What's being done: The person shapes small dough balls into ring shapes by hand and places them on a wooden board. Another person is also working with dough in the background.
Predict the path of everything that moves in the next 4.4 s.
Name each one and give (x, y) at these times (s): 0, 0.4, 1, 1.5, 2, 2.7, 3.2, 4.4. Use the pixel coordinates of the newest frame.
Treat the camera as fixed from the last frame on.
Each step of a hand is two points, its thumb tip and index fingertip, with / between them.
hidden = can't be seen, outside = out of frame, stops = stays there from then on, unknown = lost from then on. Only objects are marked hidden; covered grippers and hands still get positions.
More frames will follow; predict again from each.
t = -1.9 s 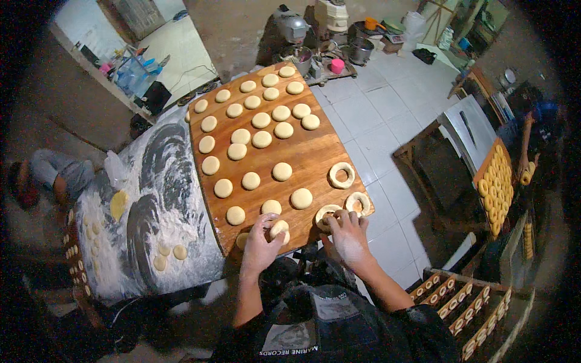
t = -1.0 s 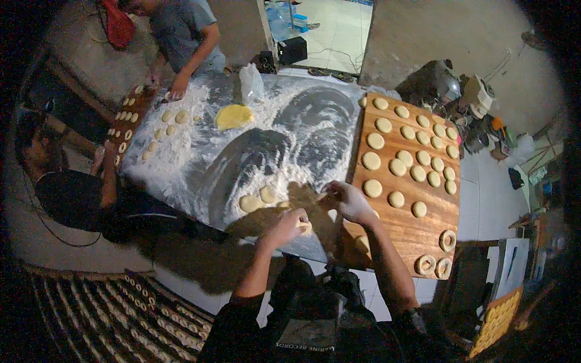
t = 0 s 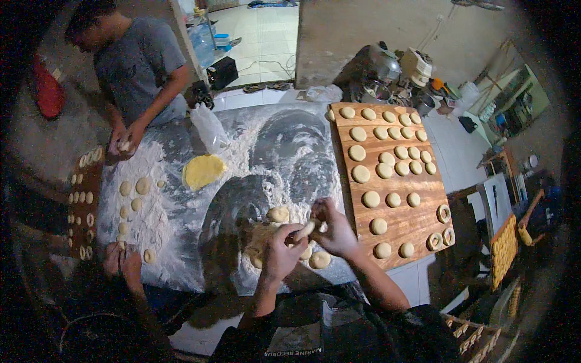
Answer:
dough piece shaped into a ring: (305, 231) (292, 236) (376, 229) (430, 225) (429, 218) stops
dough piece shaped into a ring: (413, 199) (413, 199) (413, 199) (413, 199) (413, 199) (413, 199) (375, 202) (293, 228)
dough ball: (393, 200) (393, 200) (393, 200) (393, 200) (393, 200) (393, 199) (323, 234) hidden
left hand: (306, 237)/(301, 229) (294, 227)/(279, 210) (382, 217)/(380, 213) (435, 206)/(433, 205) (436, 197)/(423, 187) (403, 203)/(400, 188) (330, 232)/(322, 222) (289, 228)/(278, 215)
right hand: (307, 226)/(310, 205) (312, 225)/(304, 215) (388, 228)/(390, 208) (447, 208)/(442, 197) (443, 201)/(451, 188) (422, 214)/(429, 197) (373, 206)/(368, 195) (306, 219)/(295, 209)

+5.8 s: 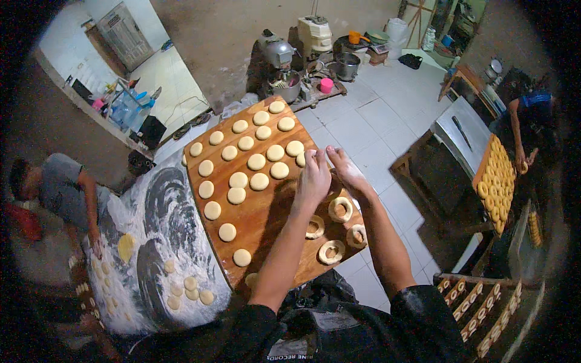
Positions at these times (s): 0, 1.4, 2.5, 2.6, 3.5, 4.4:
dough piece shaped into a ring: (327, 168) (323, 182) stops
dough ball: (280, 170) (171, 277) hidden hidden hidden hidden
dough piece shaped into a ring: (301, 160) (193, 259) (163, 288) (172, 288) (253, 223) (301, 185)
left hand: (324, 157)/(316, 153) (171, 275)/(168, 271) (167, 287)/(157, 280) (166, 287)/(163, 278) (252, 212)/(257, 207) (294, 200)/(277, 175)
right hand: (328, 151)/(328, 152) (195, 258)/(190, 253) (165, 283)/(161, 270) (165, 270)/(165, 260) (265, 205)/(261, 199) (306, 189)/(306, 161)

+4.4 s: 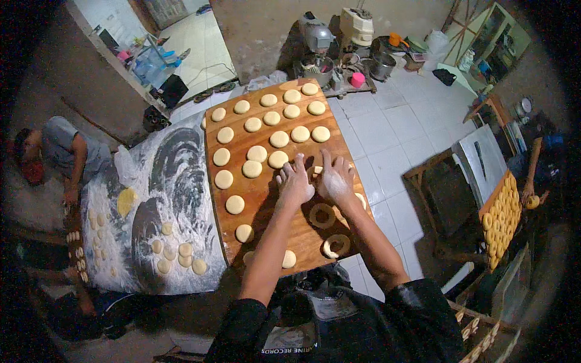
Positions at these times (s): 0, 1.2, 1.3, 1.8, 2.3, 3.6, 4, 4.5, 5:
dough piece shaped into a ring: (320, 172) (318, 185) stops
dough ball: (251, 169) (179, 239) (173, 240) hidden hidden hidden hidden hidden hidden
dough piece shaped into a ring: (278, 160) (202, 214) (185, 222) (175, 234) (163, 236) (284, 230) (294, 231) (295, 225) (295, 225)
left hand: (309, 186)/(297, 157) (183, 240)/(182, 227) (176, 239)/(177, 229) (160, 232)/(155, 224) (168, 240)/(162, 235) (265, 216)/(264, 207) (289, 205)/(275, 191) (293, 225)/(289, 203) (314, 247)/(325, 236)
right hand: (323, 177)/(329, 149) (204, 213)/(205, 206) (188, 221)/(189, 216) (174, 233)/(177, 224) (158, 238)/(155, 218) (285, 210)/(279, 198) (290, 205)/(301, 187) (318, 230)/(322, 203) (350, 264)/(344, 249)

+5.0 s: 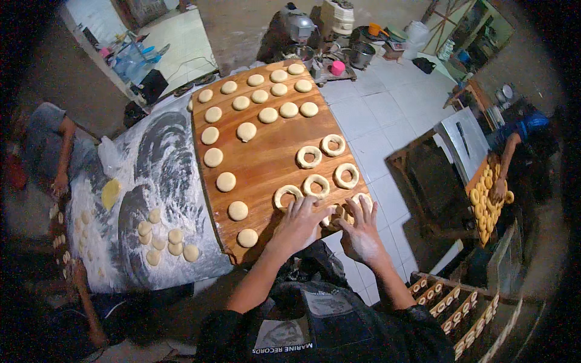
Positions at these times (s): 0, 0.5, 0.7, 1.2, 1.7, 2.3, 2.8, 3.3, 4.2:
dough ball: (247, 238) (254, 260) (174, 233) hidden hidden hidden hidden hidden hidden
dough piece shaped into a ring: (282, 237) (280, 239) (225, 225) (174, 229) (158, 234) (151, 235) (228, 231) (298, 221) hidden
left hand: (311, 220)/(321, 208) (254, 254)/(248, 248) (180, 228)/(174, 224) (180, 229)/(171, 222) (168, 233)/(163, 226) (150, 237)/(163, 222) (211, 212)/(217, 209) (288, 205)/(280, 192) (270, 231)/(254, 211)
right hand: (348, 236)/(342, 220) (280, 236)/(285, 227) (233, 228)/(233, 217) (185, 228)/(182, 216) (167, 222)/(162, 197) (161, 232)/(156, 204) (211, 223)/(211, 200) (295, 206)/(310, 183) (285, 227)/(287, 201)

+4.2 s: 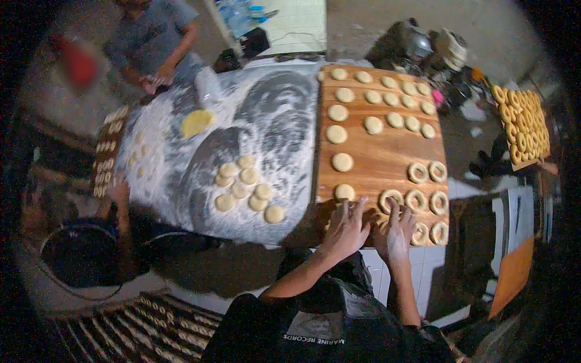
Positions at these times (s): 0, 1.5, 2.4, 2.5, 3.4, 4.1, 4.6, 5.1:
dough piece shaped into a ring: (274, 214) (259, 194) (393, 170) (401, 167) (393, 171) stops
dough piece shaped into a ring: (342, 162) (342, 162) (342, 162) (342, 162) (292, 180) (286, 215) stops
dough piece shaped into a ring: (344, 192) (344, 192) (344, 192) (344, 192) (339, 196) (247, 178) (233, 174) (275, 187)
left hand: (361, 223)/(357, 199) (249, 186)/(252, 182) (388, 157)/(389, 156) (393, 153)/(389, 144) (299, 182)/(289, 174) (252, 184)/(252, 176) (241, 182)/(230, 164) (258, 175)/(265, 172)
right hand: (376, 225)/(389, 203) (253, 183)/(258, 163) (402, 161)/(403, 143) (401, 153)/(408, 139) (337, 196)/(334, 187) (259, 184)/(260, 170) (245, 182)/(242, 167) (268, 177)/(271, 148)

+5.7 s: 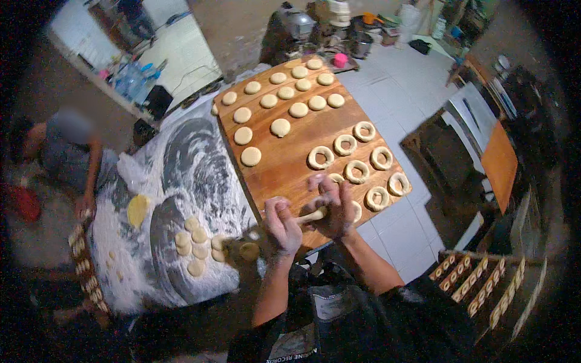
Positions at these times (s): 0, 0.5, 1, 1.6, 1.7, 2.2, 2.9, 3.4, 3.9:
dough piece shaped into a ring: (249, 250) (249, 250) (249, 250) (219, 258) (220, 262) (199, 268) (244, 235) (310, 220) (290, 233)
dough piece shaped into a ring: (310, 216) (317, 229) stops
left hand: (283, 203)/(284, 202) (301, 211)/(280, 196) (270, 243)/(261, 233) (224, 264)/(223, 259) (223, 264)/(220, 260) (187, 270)/(184, 254) (225, 231)/(230, 226) (283, 213)/(279, 204) (272, 224)/(247, 214)
right hand: (305, 203)/(299, 184) (324, 202)/(332, 171) (301, 235)/(293, 215) (224, 266)/(213, 247) (220, 256)/(208, 236) (195, 254)/(191, 243) (237, 222)/(233, 208) (303, 199)/(296, 186) (290, 213)/(289, 185)

